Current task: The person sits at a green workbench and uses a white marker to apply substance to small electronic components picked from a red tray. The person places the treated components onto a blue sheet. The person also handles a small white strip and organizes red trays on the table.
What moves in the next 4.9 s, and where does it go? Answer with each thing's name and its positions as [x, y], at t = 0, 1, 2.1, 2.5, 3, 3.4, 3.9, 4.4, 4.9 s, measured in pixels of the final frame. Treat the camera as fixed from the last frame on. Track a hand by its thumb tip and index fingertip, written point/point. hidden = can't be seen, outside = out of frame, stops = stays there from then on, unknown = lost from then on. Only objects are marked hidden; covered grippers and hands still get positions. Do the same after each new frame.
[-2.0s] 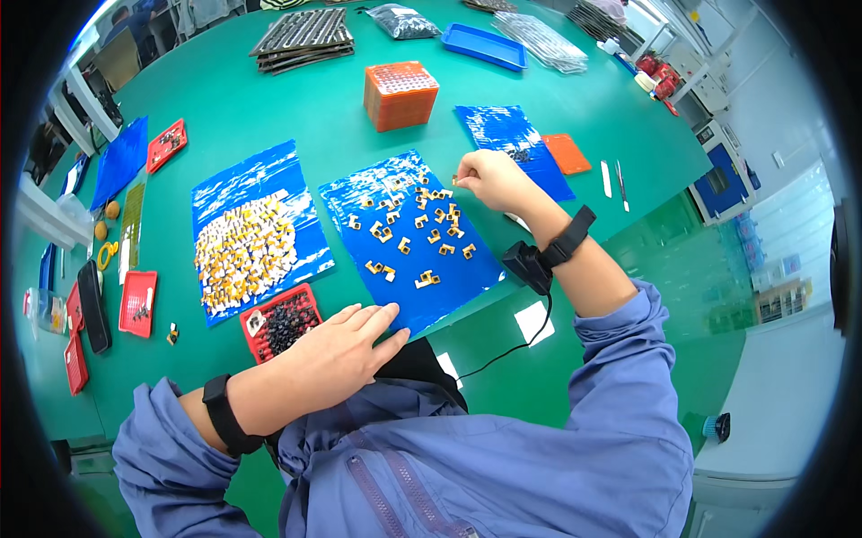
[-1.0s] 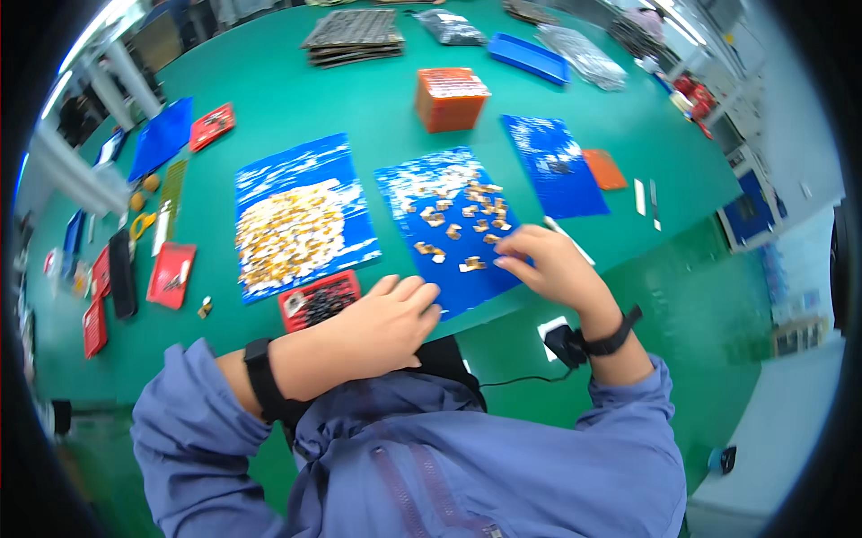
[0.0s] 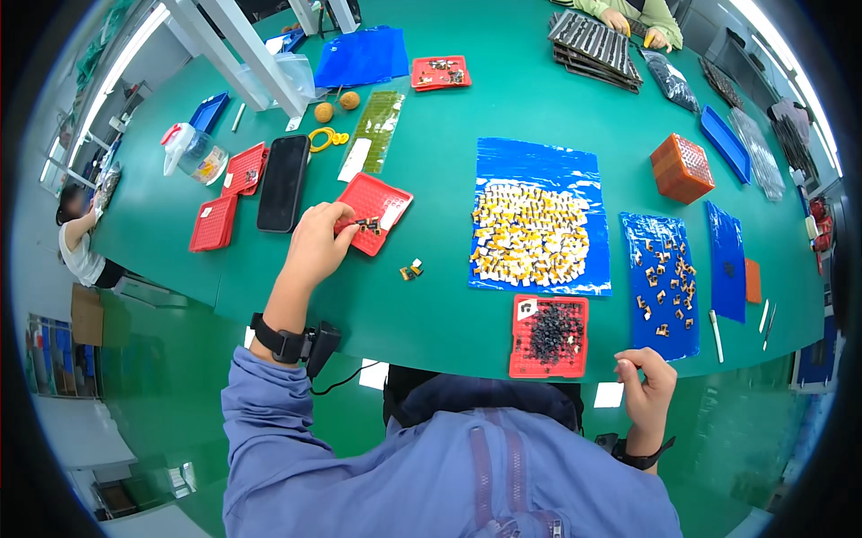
red tray with a white label: [373, 213] [373, 213] [373, 213] [373, 213] [373, 213] [373, 213] [369, 207] [343, 222] [327, 245]
bunch of small dark components: [365, 225] [374, 221] [611, 211] [620, 225] [634, 229] [634, 229] [634, 229] hidden hidden
left hand: [352, 227]/[348, 218] [378, 226]/[369, 217] [603, 221]/[603, 214] [620, 221]/[622, 216] [635, 216]/[638, 204] [401, 222]/[400, 193] [386, 254]/[376, 247] [312, 249]/[313, 250] [299, 279]/[300, 280]
right hand: [620, 359]/[621, 358] [614, 371]/[615, 367] [643, 384]/[647, 381] [660, 401]/[662, 398] [661, 398]/[662, 396] [644, 385]/[650, 384] [602, 380]/[606, 381] [593, 369]/[599, 369] [623, 366]/[626, 365]

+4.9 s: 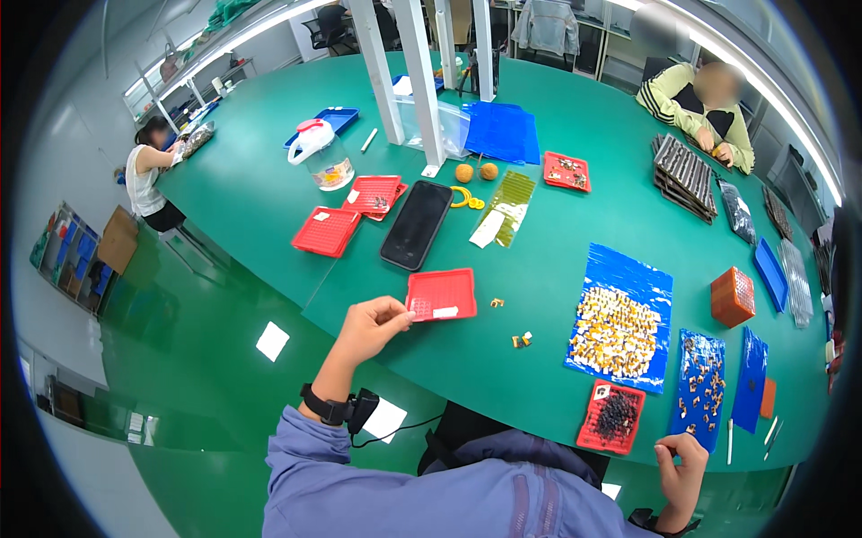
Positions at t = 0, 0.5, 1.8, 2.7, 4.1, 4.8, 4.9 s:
red tray with a white label: [442, 295] [439, 308] [439, 313] [357, 180] [375, 183] stops
left hand: [409, 316]/[408, 317] [406, 327]/[402, 314] [395, 224]/[386, 220] [332, 185]/[326, 189] [554, 360]/[593, 336] [551, 328]/[586, 317] [551, 329]/[587, 317]

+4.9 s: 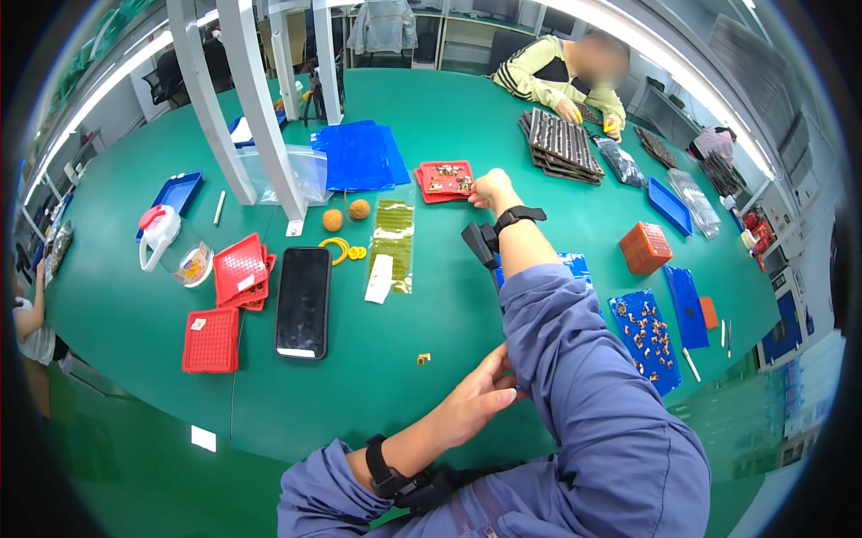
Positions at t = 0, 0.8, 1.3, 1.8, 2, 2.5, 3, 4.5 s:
red tray with a few components: [447, 178] [465, 153] [504, 184] stops
red tray of yellow and white components: [442, 198] [442, 198] [442, 198] [442, 198] [442, 198] [447, 179] [519, 136] [623, 412]
left hand: [513, 389]/[524, 338] [517, 398]/[524, 340] [519, 399]/[525, 344] [517, 402]/[530, 348] [515, 396]/[528, 346] [505, 393]/[527, 348] [504, 415]/[536, 355] [423, 396]/[396, 347]
right hand: [475, 185]/[473, 188] [491, 167]/[487, 171] [524, 194]/[521, 200] [488, 191]/[490, 193] [473, 190]/[478, 192] [472, 183]/[471, 190] [516, 128]/[515, 139] [621, 398]/[621, 397]

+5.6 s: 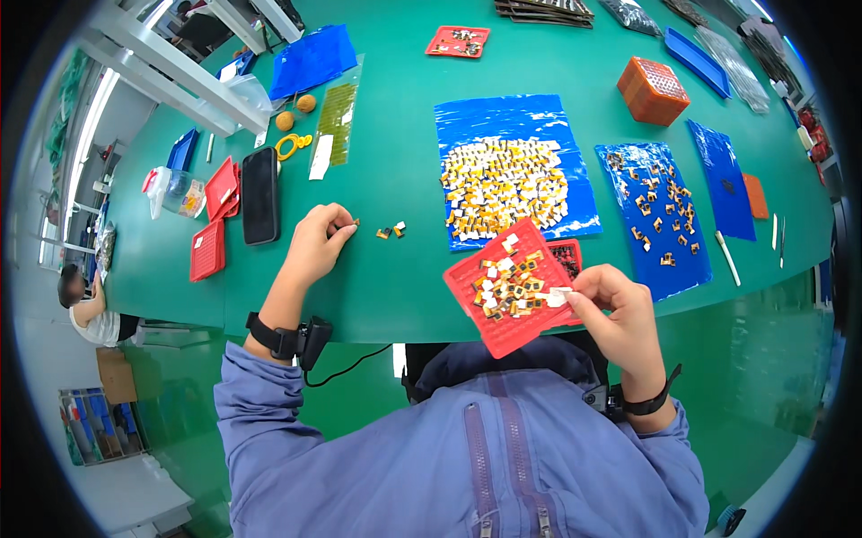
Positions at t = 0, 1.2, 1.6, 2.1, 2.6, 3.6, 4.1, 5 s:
red tray of yellow and white components: [512, 286] [378, 289] [347, 291] [357, 268] stops
white marker: [727, 258] [727, 258] [727, 258] [727, 258] [727, 258] [604, 324] [585, 310] [561, 311]
small gold and white component: hidden hidden hidden hidden [394, 296] [548, 325] [538, 315] [522, 306]
left hand: [350, 229]/[346, 223] [374, 339]/[346, 277] [343, 337]/[316, 279] [347, 312]/[329, 257] [384, 301]/[387, 293] [541, 319]/[539, 317] [536, 307]/[530, 305] [521, 291]/[512, 295]
right hand: [571, 294]/[575, 290] [436, 274]/[431, 255] [394, 227]/[387, 228] [447, 162]/[438, 148] [760, 279]/[753, 279] [613, 324]/[602, 324] [585, 313]/[580, 309] [569, 308]/[565, 307]

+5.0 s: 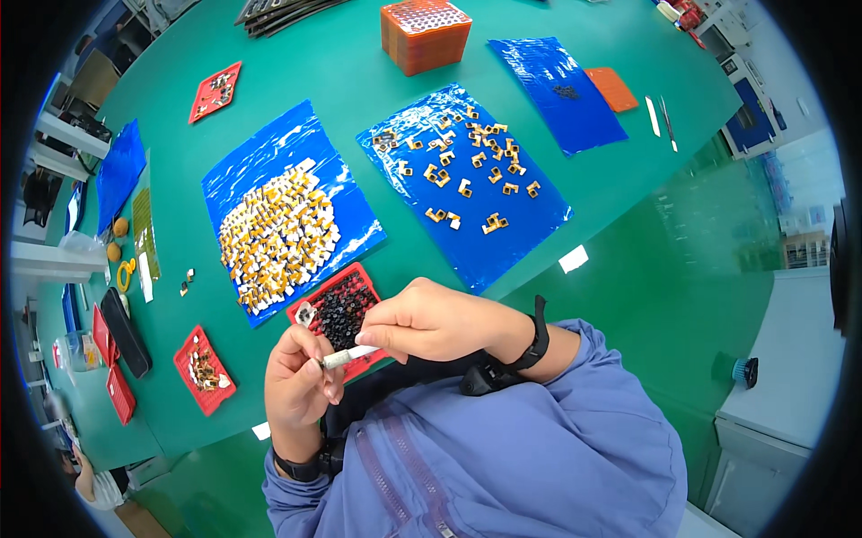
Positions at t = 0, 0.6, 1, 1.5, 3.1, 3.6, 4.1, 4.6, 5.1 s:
white marker: [369, 350] [362, 342] [428, 282] [459, 225] [517, 202] [527, 228] [517, 236] [519, 244] [475, 290]
small gold and white component: [322, 364] [316, 355] [285, 357] [290, 358] [199, 382] hidden hidden hidden hidden
left hand: [308, 355]/[311, 356] [304, 348]/[306, 350] [281, 349]/[282, 353] [287, 353]/[283, 352] [206, 389]/[196, 386] [216, 380]/[207, 376] [209, 380]/[203, 378] [195, 353]/[191, 351] [201, 372]/[201, 373]
right hand: [368, 350]/[371, 343] [368, 349]/[373, 337] [428, 281]/[423, 267] [461, 224]/[460, 217] [512, 203]/[506, 193] [513, 223]/[519, 220] [500, 232]/[506, 227] [504, 238]/[510, 236] [462, 298]/[460, 287]

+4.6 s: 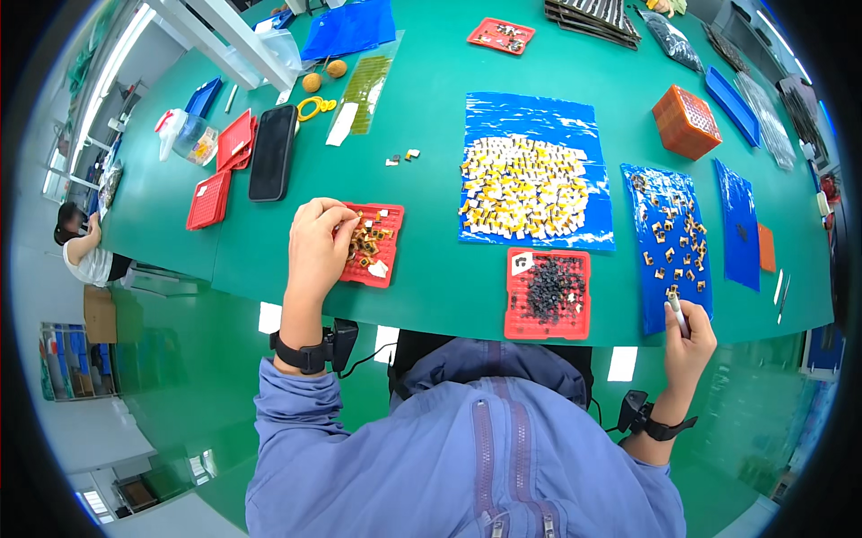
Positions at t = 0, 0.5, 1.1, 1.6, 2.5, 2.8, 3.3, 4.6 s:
white marker: [679, 316] [647, 328] [594, 330] [595, 325] [582, 321] [578, 318] [574, 317] [661, 265]
small gold and white component: [356, 219] [357, 234] [510, 286] [561, 317] [547, 313] [543, 311] [541, 309] [359, 228]
left hand: [351, 220]/[349, 216] [353, 240]/[352, 240] [500, 290]/[507, 273] [553, 313]/[552, 307] [544, 306]/[539, 305] [539, 301]/[537, 301] [537, 299]/[533, 298] [357, 239]/[353, 233]
right hand: [672, 306]/[676, 307] [635, 328]/[638, 320] [591, 335]/[584, 326] [601, 322]/[588, 323] [590, 313]/[583, 328] [579, 320]/[583, 324] [572, 331]/[578, 323] [663, 267]/[667, 259]

